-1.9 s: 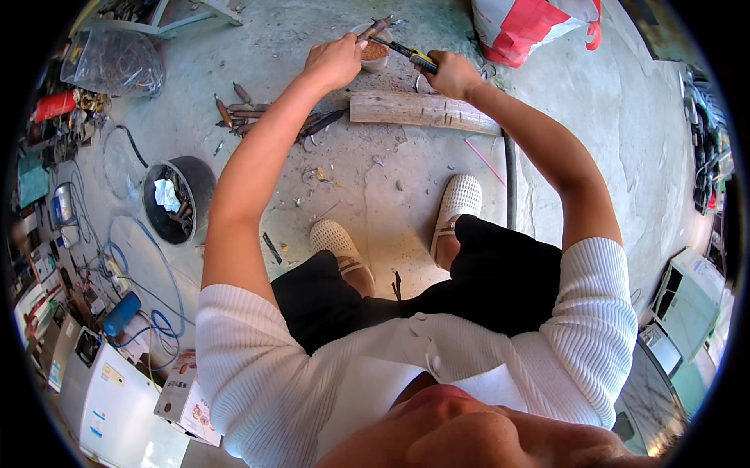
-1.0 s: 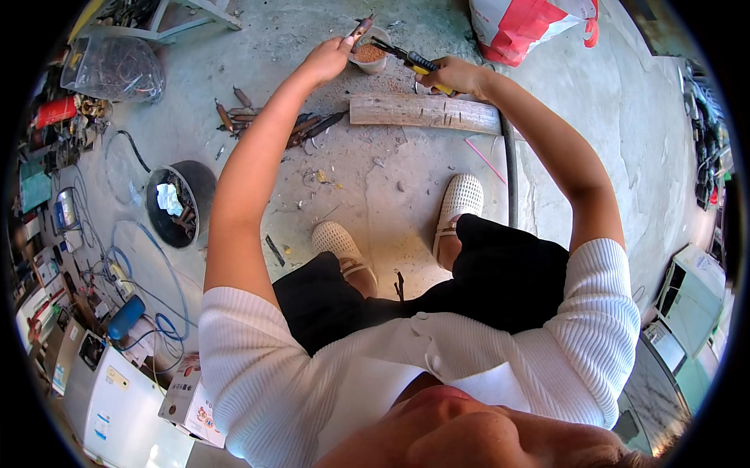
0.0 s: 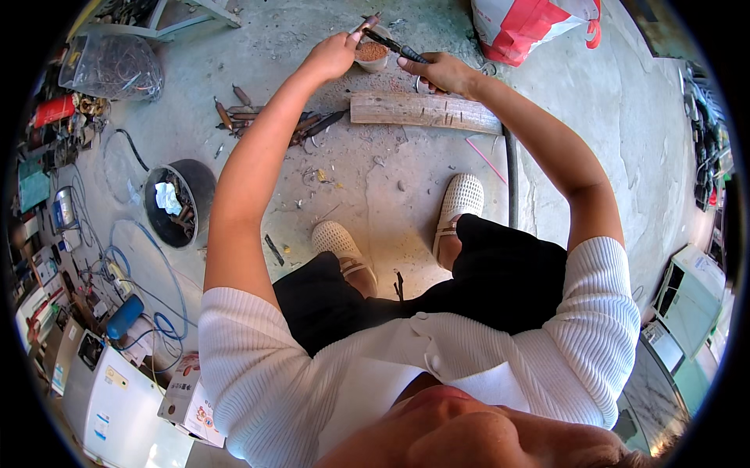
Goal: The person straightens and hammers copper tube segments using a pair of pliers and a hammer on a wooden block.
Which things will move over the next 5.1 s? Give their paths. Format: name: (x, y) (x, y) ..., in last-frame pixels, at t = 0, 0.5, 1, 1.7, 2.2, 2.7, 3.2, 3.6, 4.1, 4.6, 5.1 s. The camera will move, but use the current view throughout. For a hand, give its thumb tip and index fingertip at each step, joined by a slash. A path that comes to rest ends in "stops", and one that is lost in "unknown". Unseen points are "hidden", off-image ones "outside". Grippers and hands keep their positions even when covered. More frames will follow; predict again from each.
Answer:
black and yellow pliers: (408, 53) (411, 58) (424, 44) (407, 46) (417, 47) (424, 48) (406, 48) (401, 51) stops
left hand: (357, 35)/(350, 44) (359, 38)/(354, 45) (367, 36)/(354, 38) (357, 35)/(344, 38) (360, 33)/(351, 38) (356, 40)/(349, 42) (354, 37)/(343, 32) (354, 35)/(343, 33) (352, 35)/(343, 34) (351, 30)/(343, 29) (355, 26)/(359, 36)
right hand: (399, 64)/(419, 79) (407, 72)/(425, 77) (423, 55)/(435, 53) (405, 59)/(420, 64) (416, 65)/(433, 63) (419, 65)/(430, 56) (402, 70)/(412, 66) (392, 69)/(401, 63) (387, 69)/(395, 68) (385, 68)/(396, 70) (386, 70)/(398, 62)

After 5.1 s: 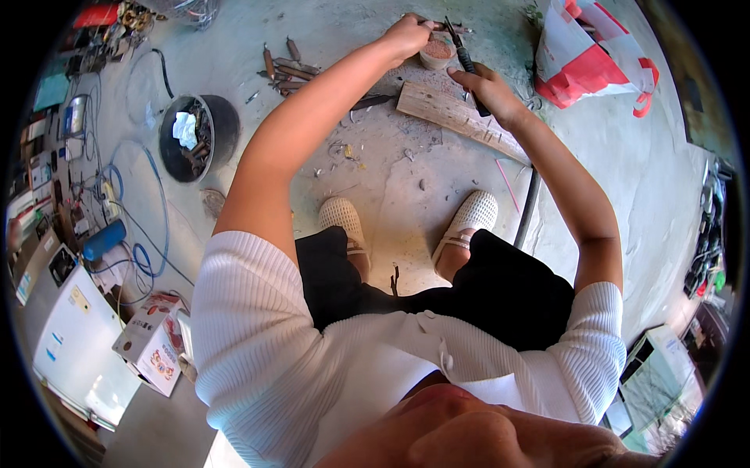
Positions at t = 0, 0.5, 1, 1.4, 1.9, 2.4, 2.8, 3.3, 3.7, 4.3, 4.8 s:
left hand: (430, 21)/(430, 32) (431, 23)/(438, 30) (432, 23)/(440, 31) (431, 20)/(422, 22) (435, 24)/(422, 22) (438, 21)/(422, 18) (431, 20)/(436, 29) (426, 24)/(434, 29) (428, 19)/(428, 27) (429, 22)/(421, 20) (436, 23)/(426, 18)

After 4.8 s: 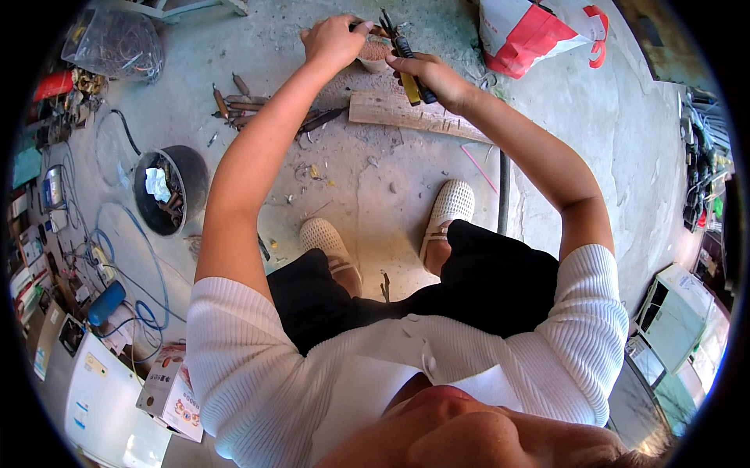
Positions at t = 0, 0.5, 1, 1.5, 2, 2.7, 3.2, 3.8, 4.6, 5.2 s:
black and yellow pliers: (403, 51) (407, 47) (411, 53) (408, 57) (407, 54) (482, 100) (470, 121) (472, 137) (429, 122) (408, 121)
copper tube segment: hidden hidden hidden hidden hidden hidden hidden hidden (331, 80) (363, 89)
left hand: (367, 25)/(358, 22) (361, 29)/(366, 33) (362, 26)/(368, 30) (365, 26)/(354, 26) (361, 26)/(363, 42) outside (308, 21)/(308, 26) (266, 136)/(271, 124) (319, 86)/(330, 89) (361, 97)/(361, 99)
right hand: (388, 60)/(397, 54) (389, 59)/(395, 63) (392, 70)/(400, 65) (392, 71)/(404, 66) (393, 77)/(406, 55) (467, 107)/(471, 106) (460, 135)/(468, 111) (470, 153)/(477, 130) (427, 142)/(425, 140) (404, 144)/(408, 138)

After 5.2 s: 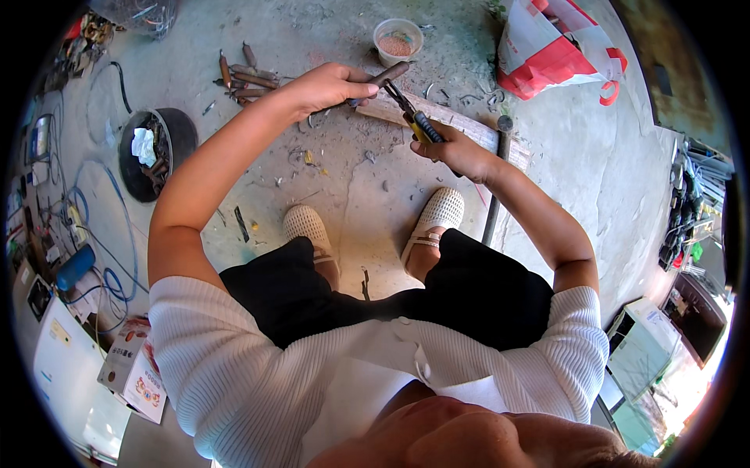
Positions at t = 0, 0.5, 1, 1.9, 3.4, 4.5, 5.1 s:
black and yellow pliers: (418, 123) (416, 125) (415, 127) (430, 103) (409, 87) (415, 84) (412, 82)
copper tube segment: (380, 82) (379, 85) (381, 89) (408, 52) (391, 41) (406, 38) (404, 35)
left hand: (377, 90)/(375, 92) (378, 95)/(373, 97) (380, 98)/(375, 101) (369, 111)/(377, 107) (437, 150)/(431, 126) (432, 145)/(428, 131) (431, 133)/(425, 113)
right hand: (411, 144)/(414, 139) (408, 148)/(411, 142) (408, 153)/(415, 149) (414, 112)/(413, 122) (394, 104)/(395, 102) (403, 98)/(404, 98) (391, 93)/(392, 97)

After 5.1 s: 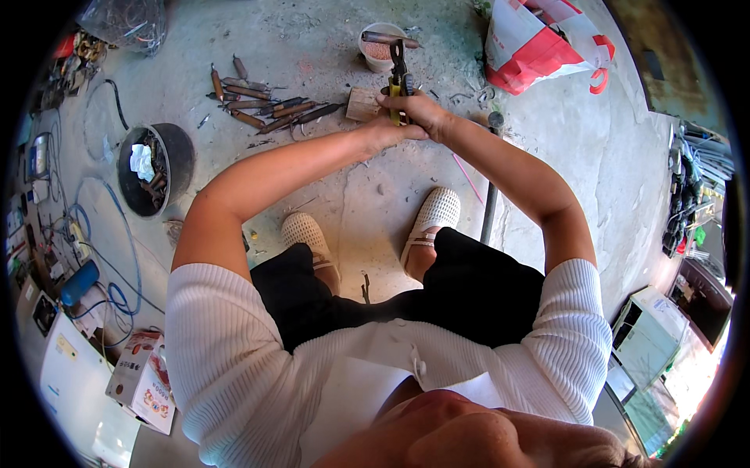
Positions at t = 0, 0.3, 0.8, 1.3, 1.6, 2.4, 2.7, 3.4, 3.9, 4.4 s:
copper tube segment: (389, 39) (378, 41) (383, 37) (376, 28) (374, 26) (383, 39) (382, 35) (380, 28) (383, 33) (383, 36)
left hand: (422, 134)/(415, 115) (425, 137)/(421, 122) (424, 135)/(417, 125) (421, 120)/(414, 120) (422, 126)/(412, 121) (374, 46)/(369, 47) (369, 42)/(364, 39) (366, 35)/(363, 32) (372, 41)/(364, 34) (373, 46)/(365, 37)
right hand: (380, 97)/(382, 101) (381, 99)/(381, 98) (383, 95)/(386, 100) (378, 92)/(378, 99) (379, 98)/(381, 100) (397, 102)/(409, 100) (397, 102)/(404, 96) (397, 93)/(401, 99) (399, 94)/(406, 101) (401, 99)/(407, 108)

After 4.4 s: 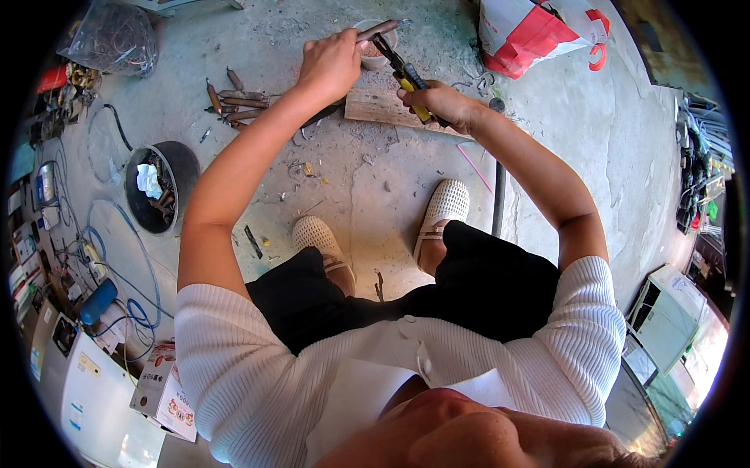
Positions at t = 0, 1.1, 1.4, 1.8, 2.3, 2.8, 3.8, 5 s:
black and yellow pliers: (408, 77) (423, 71) (418, 66) (415, 73) (399, 72) (398, 70) (401, 73) (463, 53)
copper tube segment: (371, 33) (384, 33) (373, 30) (382, 28) (369, 29) (370, 29) (371, 32) (446, 5)
left hand: (361, 44)/(354, 36) (374, 52)/(362, 48) (365, 48)/(354, 44) (403, 68)/(397, 70) (426, 73)/(422, 86) (422, 74)/(416, 90) (420, 77)/(413, 89) (387, 114)/(385, 108)
right hand: (397, 94)/(404, 103) (425, 84)/(428, 66) (413, 79)/(422, 66) (404, 89)/(410, 94) (397, 105)/(393, 99) (396, 100)/(395, 103) (398, 92)/(405, 90) (449, 66)/(455, 72)

